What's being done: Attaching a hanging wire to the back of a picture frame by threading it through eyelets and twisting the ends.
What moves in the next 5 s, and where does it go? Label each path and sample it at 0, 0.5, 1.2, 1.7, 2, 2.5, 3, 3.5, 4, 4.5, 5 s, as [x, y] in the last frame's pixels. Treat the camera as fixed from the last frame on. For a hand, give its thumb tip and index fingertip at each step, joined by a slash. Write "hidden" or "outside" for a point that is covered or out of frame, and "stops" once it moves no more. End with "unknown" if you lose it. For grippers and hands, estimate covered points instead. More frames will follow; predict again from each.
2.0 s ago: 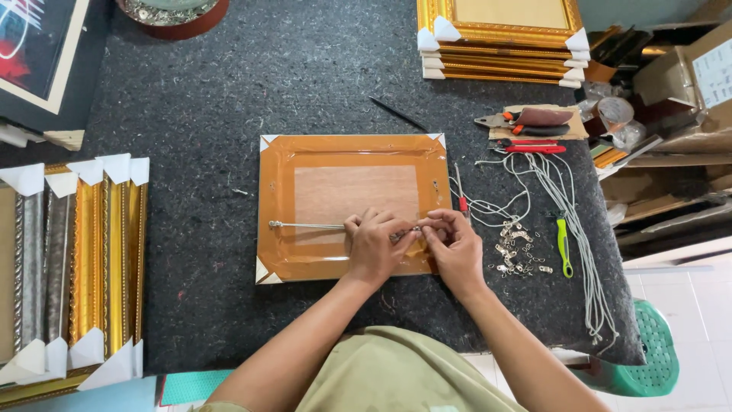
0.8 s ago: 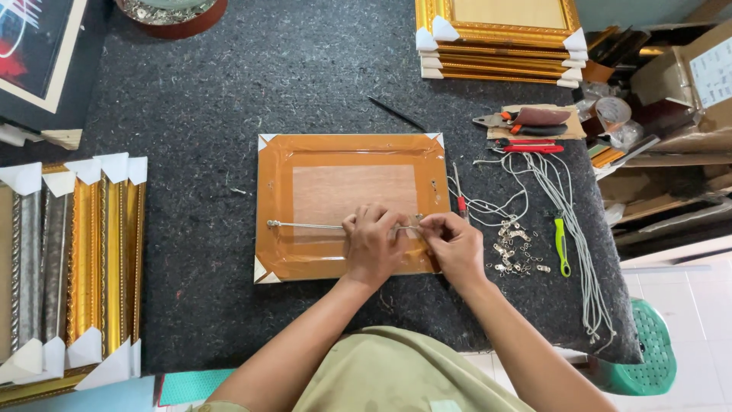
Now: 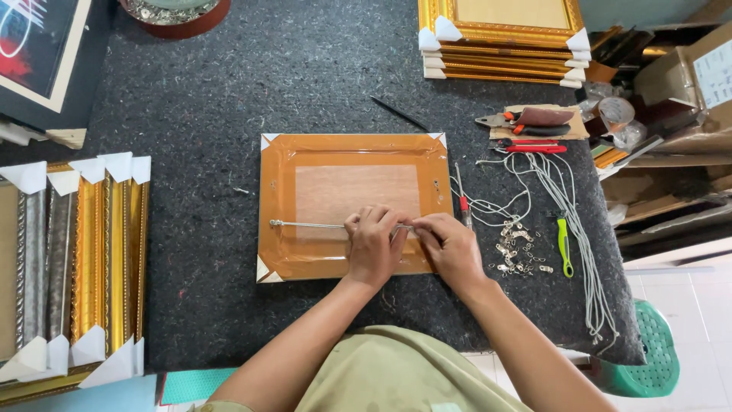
right hand: [417, 230]/[410, 225] [420, 229]/[414, 224] [424, 231]/[417, 228] [423, 232]/[416, 227] [422, 239]/[415, 223] [426, 235]/[423, 215] [426, 230]/[424, 215] [431, 229]/[433, 213] [429, 225]/[437, 222] [428, 231]/[435, 225] [427, 228]/[431, 221]

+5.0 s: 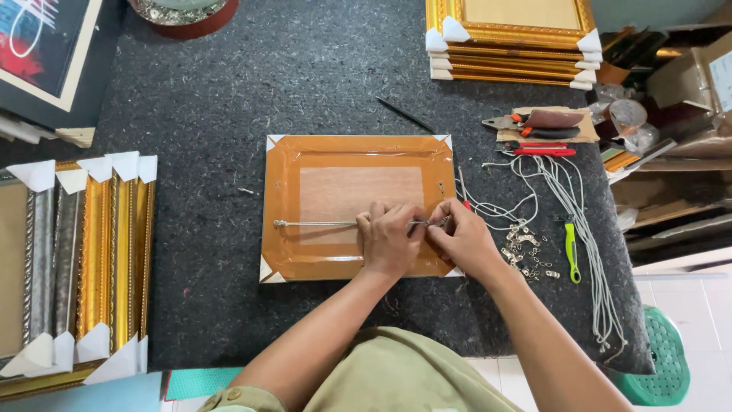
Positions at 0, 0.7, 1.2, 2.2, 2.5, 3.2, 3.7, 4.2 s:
right hand: [430, 231]/[434, 224] [432, 228]/[442, 229] [430, 222]/[430, 210] [436, 219]/[444, 210] [443, 226]/[441, 213] [441, 225]/[452, 219] [442, 226]/[440, 211] [440, 227]/[444, 222]

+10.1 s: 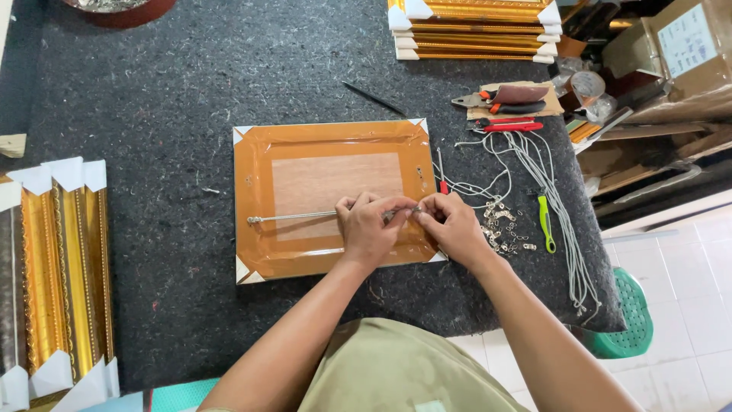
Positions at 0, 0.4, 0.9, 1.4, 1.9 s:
red-handled screwdriver: [444, 187] [444, 187] [444, 187] [444, 187] [461, 190]
left hand: [407, 213]/[408, 209] [411, 218]/[408, 212] [408, 214]/[409, 208] [411, 207]/[404, 200] [389, 250]/[388, 216]
right hand: [420, 217]/[422, 212] [419, 215]/[419, 216] [417, 215]/[424, 213] [428, 213]/[428, 221] [459, 208]/[455, 212]

